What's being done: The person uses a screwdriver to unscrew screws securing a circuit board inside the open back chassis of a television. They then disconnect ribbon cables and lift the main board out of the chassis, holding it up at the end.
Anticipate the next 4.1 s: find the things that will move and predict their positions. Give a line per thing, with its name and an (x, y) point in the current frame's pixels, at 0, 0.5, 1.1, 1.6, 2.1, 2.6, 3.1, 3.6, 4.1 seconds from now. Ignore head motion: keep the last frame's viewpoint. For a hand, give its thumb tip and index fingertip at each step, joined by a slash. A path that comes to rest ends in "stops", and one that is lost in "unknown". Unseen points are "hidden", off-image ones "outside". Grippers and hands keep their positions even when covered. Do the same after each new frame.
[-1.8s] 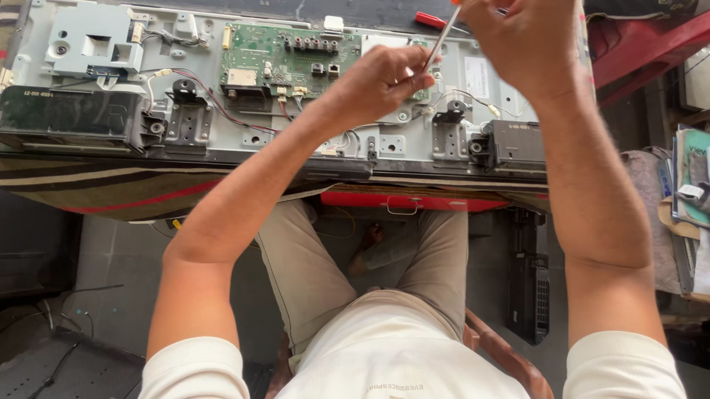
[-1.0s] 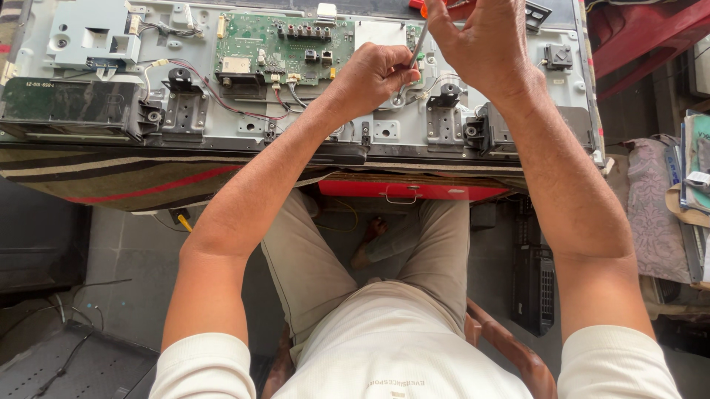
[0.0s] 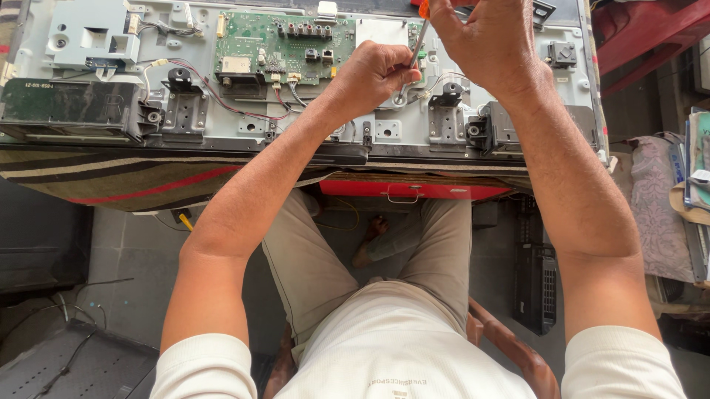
orange-handled screwdriver: (426, 14) (430, 18) (434, 22) (430, 15) (414, 21) (402, 22) (401, 14) outside outside
short black plastic bracket: (242, 78) (242, 78) (242, 78) (245, 79) (249, 81) (245, 85) (237, 95) outside outside
left hand: (418, 75)/(412, 76) (419, 81)/(409, 81) (424, 78)/(404, 80) (292, 62)/(252, 38) (257, 90)/(246, 72) (228, 74)/(241, 69) (260, 93)/(237, 80) (461, 11)/outside outside

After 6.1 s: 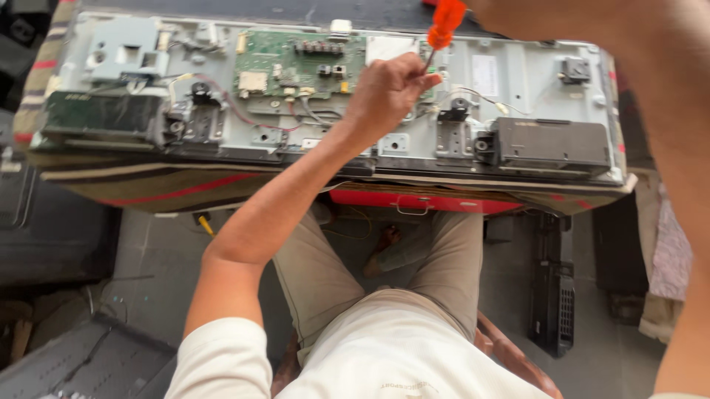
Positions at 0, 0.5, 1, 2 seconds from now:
left hand: (433, 79)/(426, 82) (432, 82)/(432, 82) (429, 84)/(424, 89) (427, 93)/(410, 93)

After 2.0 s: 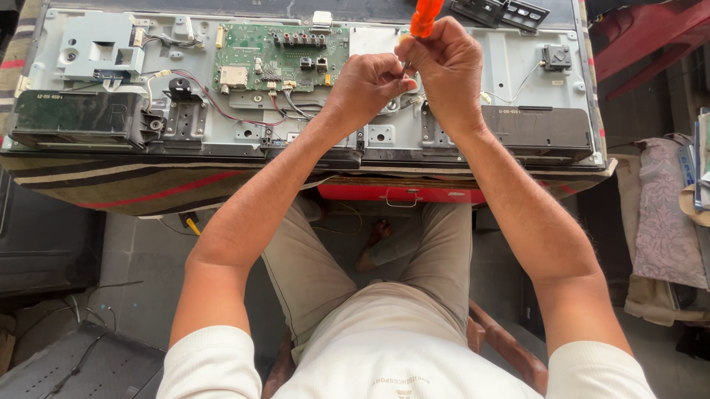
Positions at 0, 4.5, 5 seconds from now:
orange-handled screwdriver: (422, 24) outside outside
left hand: (411, 83)/(395, 84) (460, 25)/(447, 24) (457, 22)/(453, 24)

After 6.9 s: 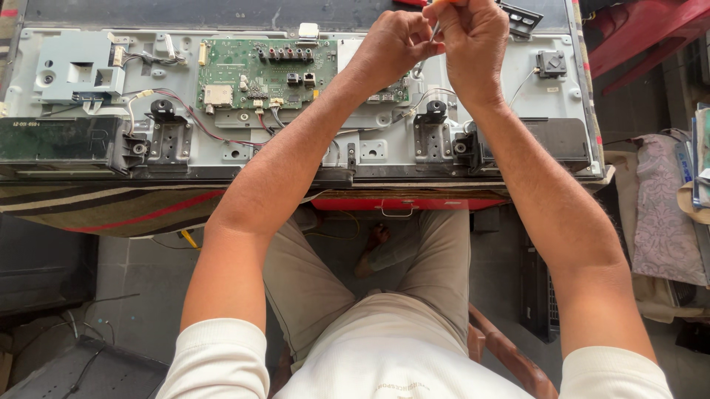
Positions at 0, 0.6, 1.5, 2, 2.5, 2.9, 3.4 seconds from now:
orange-handled screwdriver: (442, 11) (471, 12) outside outside outside (195, 18) (203, 14)
left hand: (439, 50)/(426, 46) (449, 58)/(442, 56) outside (212, 1)/(203, 12) (214, 58)/(212, 63) (238, 85)/(231, 88) (241, 85)/(233, 88)
right hand: outside/(436, 7) outside unknown

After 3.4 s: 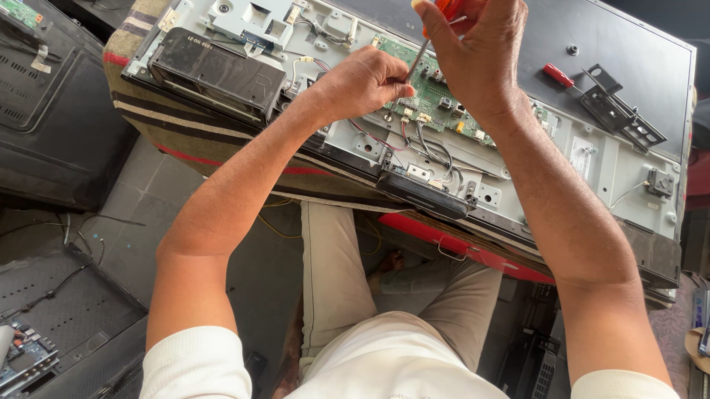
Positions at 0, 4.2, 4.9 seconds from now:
orange-handled screwdriver: (433, 24) (433, 33) (444, 36)
left hand: (412, 92)/(399, 90) (423, 79)/(411, 84) (428, 76)/(419, 75)

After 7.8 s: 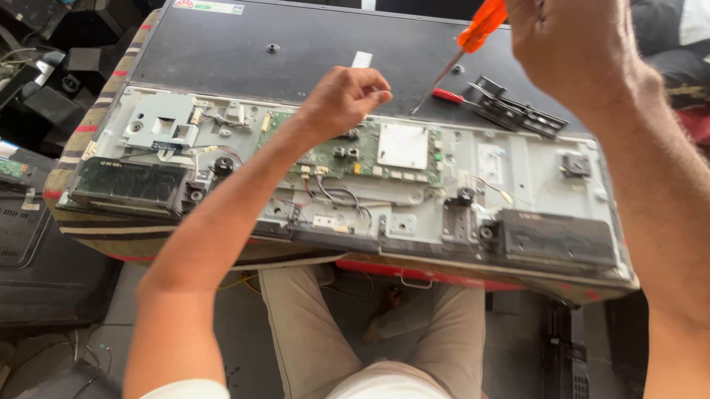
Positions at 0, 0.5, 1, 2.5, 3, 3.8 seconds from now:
orange-handled screwdriver: (475, 35) (367, 30) (293, 26) (276, 27) (269, 36) (272, 32)
left hand: (388, 98)/(385, 95) (321, 73)/(324, 63) (297, 78)/(288, 84) (291, 84)/(287, 91) (285, 85)/(289, 88) (288, 68)/(289, 74)

